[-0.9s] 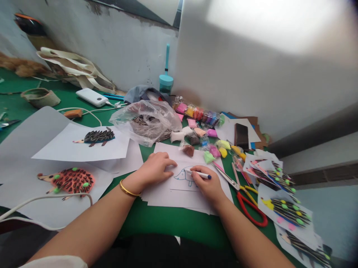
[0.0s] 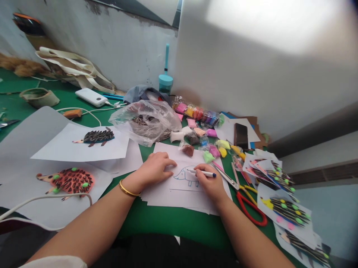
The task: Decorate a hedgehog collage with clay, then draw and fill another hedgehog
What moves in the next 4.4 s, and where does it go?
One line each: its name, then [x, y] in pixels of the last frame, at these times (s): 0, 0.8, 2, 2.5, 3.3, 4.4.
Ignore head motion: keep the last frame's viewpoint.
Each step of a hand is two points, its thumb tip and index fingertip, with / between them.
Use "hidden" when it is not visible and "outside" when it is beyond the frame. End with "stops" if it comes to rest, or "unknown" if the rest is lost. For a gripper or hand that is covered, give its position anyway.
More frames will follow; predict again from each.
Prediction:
right hand: [197, 170]/[194, 171] [197, 173]/[194, 174] [197, 176]/[195, 178] [197, 177]/[195, 179] [198, 176]/[196, 180] [200, 174]/[197, 176]

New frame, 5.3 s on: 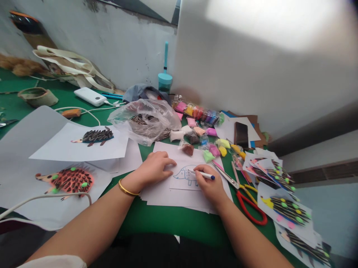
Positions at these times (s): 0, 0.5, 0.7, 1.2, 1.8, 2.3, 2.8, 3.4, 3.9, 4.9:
white marker pen with blue end: [201, 173] [202, 173] [201, 173] [204, 172] [205, 172] [203, 173] [204, 174] [205, 176] [205, 178] [207, 178]
right hand: [197, 172]/[194, 172] [198, 171]/[195, 170] [196, 171]/[194, 170] [199, 169]/[197, 168] [201, 169]/[198, 169] [199, 171]/[197, 172] [200, 172]/[197, 173] [200, 173]/[198, 176] [201, 175]/[198, 178] [202, 177]/[200, 180]

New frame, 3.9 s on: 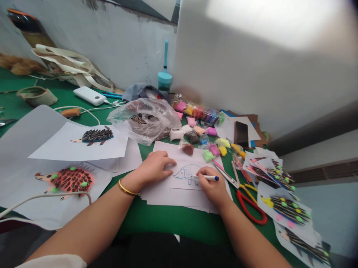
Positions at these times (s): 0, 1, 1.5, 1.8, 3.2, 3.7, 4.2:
white marker pen with blue end: [205, 177] [207, 178] [208, 176] [209, 177] [208, 172] stops
right hand: [201, 175]/[198, 177] [202, 177]/[200, 180] [203, 174]/[200, 177] [204, 174]/[201, 177] [202, 169]/[200, 170] stops

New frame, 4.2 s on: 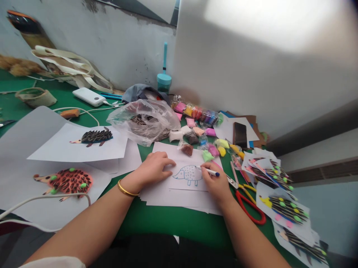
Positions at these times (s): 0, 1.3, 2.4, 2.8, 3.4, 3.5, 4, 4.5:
white marker pen with blue end: [208, 170] [211, 178] [211, 181] [213, 181] [212, 183] [212, 184] [215, 182] [215, 183]
right hand: [203, 169]/[200, 169] [206, 175]/[202, 174] [207, 177]/[202, 177] [208, 177]/[203, 179] [208, 179]/[203, 180] [207, 180]/[202, 181] [210, 178]/[205, 180] [211, 179]/[206, 180]

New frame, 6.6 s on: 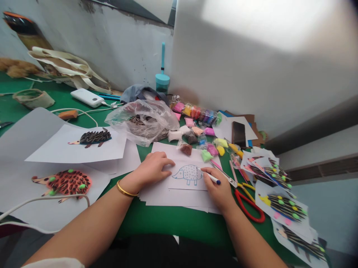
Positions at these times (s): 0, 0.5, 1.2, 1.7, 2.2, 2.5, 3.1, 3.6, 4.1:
white marker pen with blue end: [211, 177] [213, 176] [216, 179] [217, 180] [219, 178] [219, 170] [217, 171] [198, 171] [193, 170]
left hand: [170, 172]/[175, 166] [170, 172]/[174, 166] [170, 172]/[175, 166] [169, 172]/[174, 166] [170, 172]/[175, 166] [169, 171]/[174, 165] [172, 163]/[177, 145] [180, 176]/[184, 150] [182, 171]/[176, 170]
right hand: [205, 174]/[201, 171] [208, 174]/[204, 172] [211, 176]/[207, 176] [212, 176]/[207, 178] [213, 174]/[209, 174] [215, 167]/[211, 164] [213, 169]/[212, 164] [198, 167]/[194, 169] [196, 168]/[193, 168]

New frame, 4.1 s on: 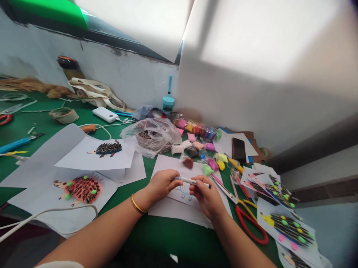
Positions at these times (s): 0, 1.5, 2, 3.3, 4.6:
white marker pen with blue end: [194, 182] hidden [205, 166] [201, 167] hidden
left hand: [184, 182]/[178, 182] [172, 165]/[172, 168] [172, 174]/[175, 173] [173, 172]/[174, 174] [178, 164]/[180, 163]
right hand: [197, 180]/[194, 180] [206, 176]/[200, 171] [210, 176]/[204, 169] [202, 179]/[200, 180] [190, 167]/[189, 156]

